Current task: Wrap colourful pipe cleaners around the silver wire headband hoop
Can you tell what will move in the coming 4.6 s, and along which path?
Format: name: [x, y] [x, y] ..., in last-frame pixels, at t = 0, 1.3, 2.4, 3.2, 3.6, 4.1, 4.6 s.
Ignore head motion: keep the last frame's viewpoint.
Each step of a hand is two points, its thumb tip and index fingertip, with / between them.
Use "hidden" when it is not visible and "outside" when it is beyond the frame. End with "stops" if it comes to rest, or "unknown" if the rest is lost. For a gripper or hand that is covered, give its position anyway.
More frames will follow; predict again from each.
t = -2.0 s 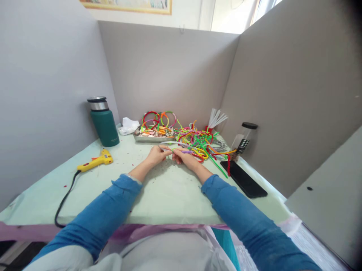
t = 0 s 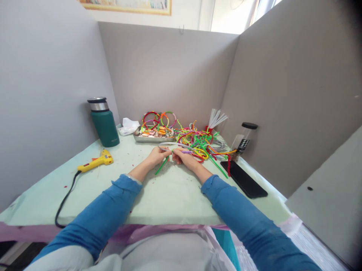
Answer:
green pipe cleaner: [162, 164] [167, 163] [169, 142] stops

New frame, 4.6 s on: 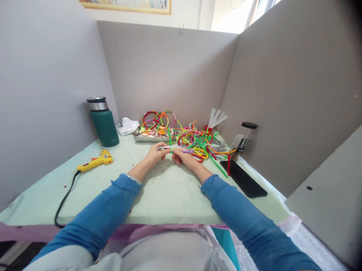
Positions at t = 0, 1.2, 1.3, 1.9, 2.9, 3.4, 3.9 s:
green pipe cleaner: [170, 140] [171, 148] [171, 149] [167, 156] [162, 164] stops
left hand: [173, 150]/[168, 150] [172, 152]/[171, 151] [172, 152]/[171, 152] [173, 152]/[171, 154] [173, 153]/[169, 158] stops

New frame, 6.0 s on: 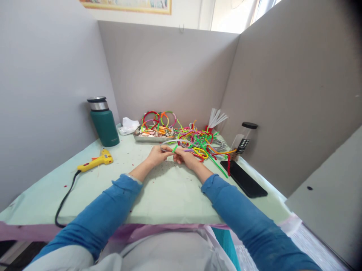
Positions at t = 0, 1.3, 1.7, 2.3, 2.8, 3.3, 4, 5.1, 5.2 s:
green pipe cleaner: [176, 147] [169, 143] [167, 146] [170, 142] [171, 145] [171, 148] [166, 157] [166, 161] [165, 160]

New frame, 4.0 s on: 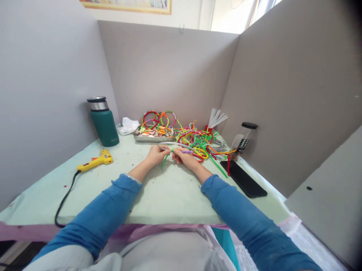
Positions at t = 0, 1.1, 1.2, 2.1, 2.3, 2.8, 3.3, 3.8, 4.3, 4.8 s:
green pipe cleaner: [166, 157] [166, 161] [165, 160] [166, 160] [167, 158] [170, 159] [172, 158] [175, 148] [173, 145] [171, 144]

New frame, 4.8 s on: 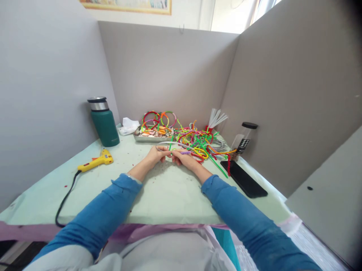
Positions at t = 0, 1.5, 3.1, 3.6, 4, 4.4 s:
green pipe cleaner: [171, 144] [171, 145] [172, 150] [172, 149] [167, 157] [166, 158]

